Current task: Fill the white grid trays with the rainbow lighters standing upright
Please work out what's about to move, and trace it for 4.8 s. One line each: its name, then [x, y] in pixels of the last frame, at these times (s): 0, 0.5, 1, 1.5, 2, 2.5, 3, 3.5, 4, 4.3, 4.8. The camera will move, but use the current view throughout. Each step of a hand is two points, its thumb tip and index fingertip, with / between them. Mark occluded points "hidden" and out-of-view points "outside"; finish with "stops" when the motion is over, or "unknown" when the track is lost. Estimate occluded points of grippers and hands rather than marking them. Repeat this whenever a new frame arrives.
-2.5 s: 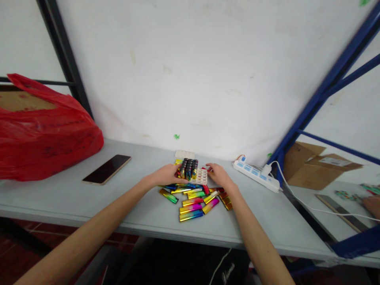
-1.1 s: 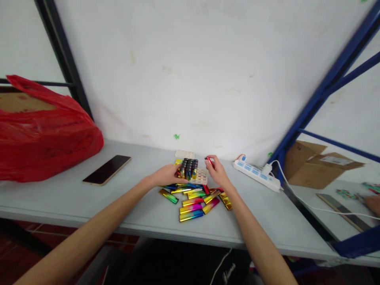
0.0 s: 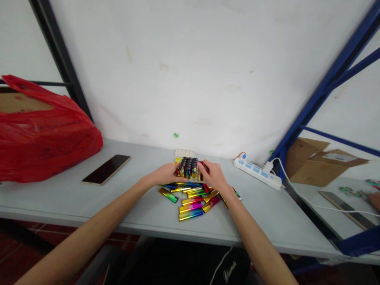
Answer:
red and gold lighter: [203, 167] [198, 170] [193, 172] stops
red and gold lighter: [206, 188] [206, 188] [206, 188] [206, 188] [206, 188] [203, 188] [205, 186] [208, 185] [215, 166] [209, 168] [210, 166]
right hand: [198, 164]/[202, 172] [195, 171]/[198, 175] [190, 177]/[199, 179] [208, 171]/[206, 167] [206, 180]/[205, 172] [207, 190]/[203, 174] [203, 190]/[203, 170] [207, 187]/[205, 174] [212, 167]/[210, 167] [203, 165]/[207, 174] [204, 163]/[207, 170]

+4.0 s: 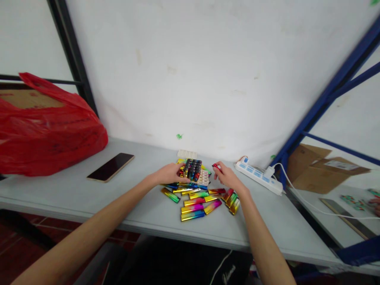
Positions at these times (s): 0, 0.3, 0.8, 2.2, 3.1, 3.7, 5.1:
red and gold lighter: [217, 169] [212, 170] [213, 168] [203, 166] stops
right hand: [214, 169]/[212, 169] [205, 166]/[209, 176] [207, 165]/[209, 172] [201, 171]/[201, 169] [212, 171]/[204, 165] [220, 173]/[215, 164] unknown

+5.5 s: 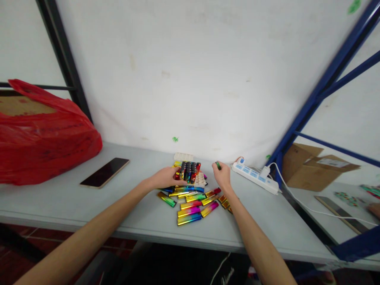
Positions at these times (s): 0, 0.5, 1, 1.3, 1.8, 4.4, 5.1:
green and gold lighter: [218, 165] [208, 167] [201, 170] [200, 172] [198, 173] [197, 173] hidden
right hand: [213, 163]/[216, 171] [205, 164]/[204, 169] [198, 172]/[199, 173] [198, 172]/[199, 174] [198, 173]/[199, 174] [208, 163]/[202, 168] [200, 170]/[201, 174]

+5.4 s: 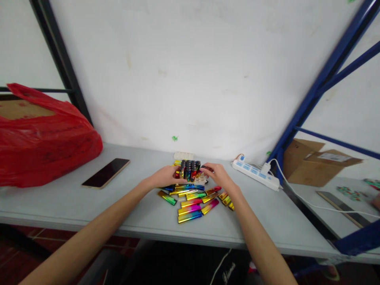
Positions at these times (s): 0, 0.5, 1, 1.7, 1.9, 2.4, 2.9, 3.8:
silver and gold lighter: hidden hidden hidden hidden hidden hidden [206, 172] [211, 161]
right hand: [200, 169]/[202, 174] [197, 171]/[198, 171] [200, 169]/[202, 177] [203, 174]/[193, 172] [205, 172]/[200, 168] [205, 181]/[203, 173] [211, 174]/[208, 172] [210, 159]/[208, 159]

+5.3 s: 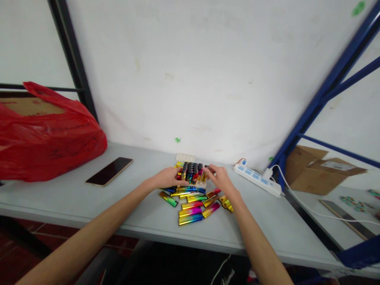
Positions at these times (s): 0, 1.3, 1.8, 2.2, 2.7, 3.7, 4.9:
white grid tray with upright lighters: [192, 177] [191, 176] [191, 177] [185, 168] [172, 165] [185, 173] [191, 175]
red and gold lighter: [195, 178] [194, 178] [195, 177] [188, 170] [173, 166] [187, 174] [193, 175]
silver and gold lighter: [204, 174] [200, 175] [200, 175] [193, 166] [177, 164] [192, 171] [198, 173]
left hand: [189, 183]/[183, 177] [190, 184]/[183, 177] [187, 188]/[186, 177] [177, 180]/[179, 167] [164, 177]/[168, 167] [178, 185]/[182, 170] [184, 187]/[187, 171]
right hand: [203, 169]/[208, 177] [197, 182]/[202, 187] [201, 187]/[204, 186] [193, 179]/[196, 174] [180, 177]/[184, 166] [207, 177]/[204, 175] [206, 165]/[206, 171]

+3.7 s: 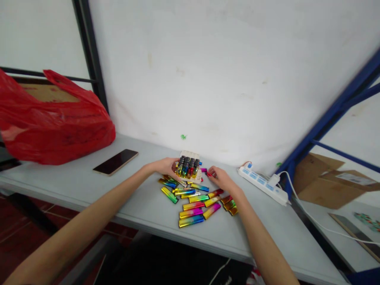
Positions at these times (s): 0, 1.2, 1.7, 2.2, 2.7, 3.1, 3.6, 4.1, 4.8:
red and gold lighter: [213, 173] [214, 166] [205, 172] [201, 175] stops
left hand: [180, 181]/[185, 167] [187, 185]/[191, 168] [186, 185]/[187, 169] [185, 185]/[189, 169] [186, 185]/[190, 169] [186, 185]/[191, 169] [187, 185]/[191, 169] [187, 185]/[190, 169] [184, 184]/[188, 171]
right hand: [210, 176]/[207, 174] [210, 164]/[210, 170] [202, 171]/[206, 179] [197, 177]/[203, 182] [207, 175]/[201, 171] [215, 171]/[213, 167] [219, 161]/[219, 162] [215, 160]/[212, 169] [215, 160]/[208, 165]

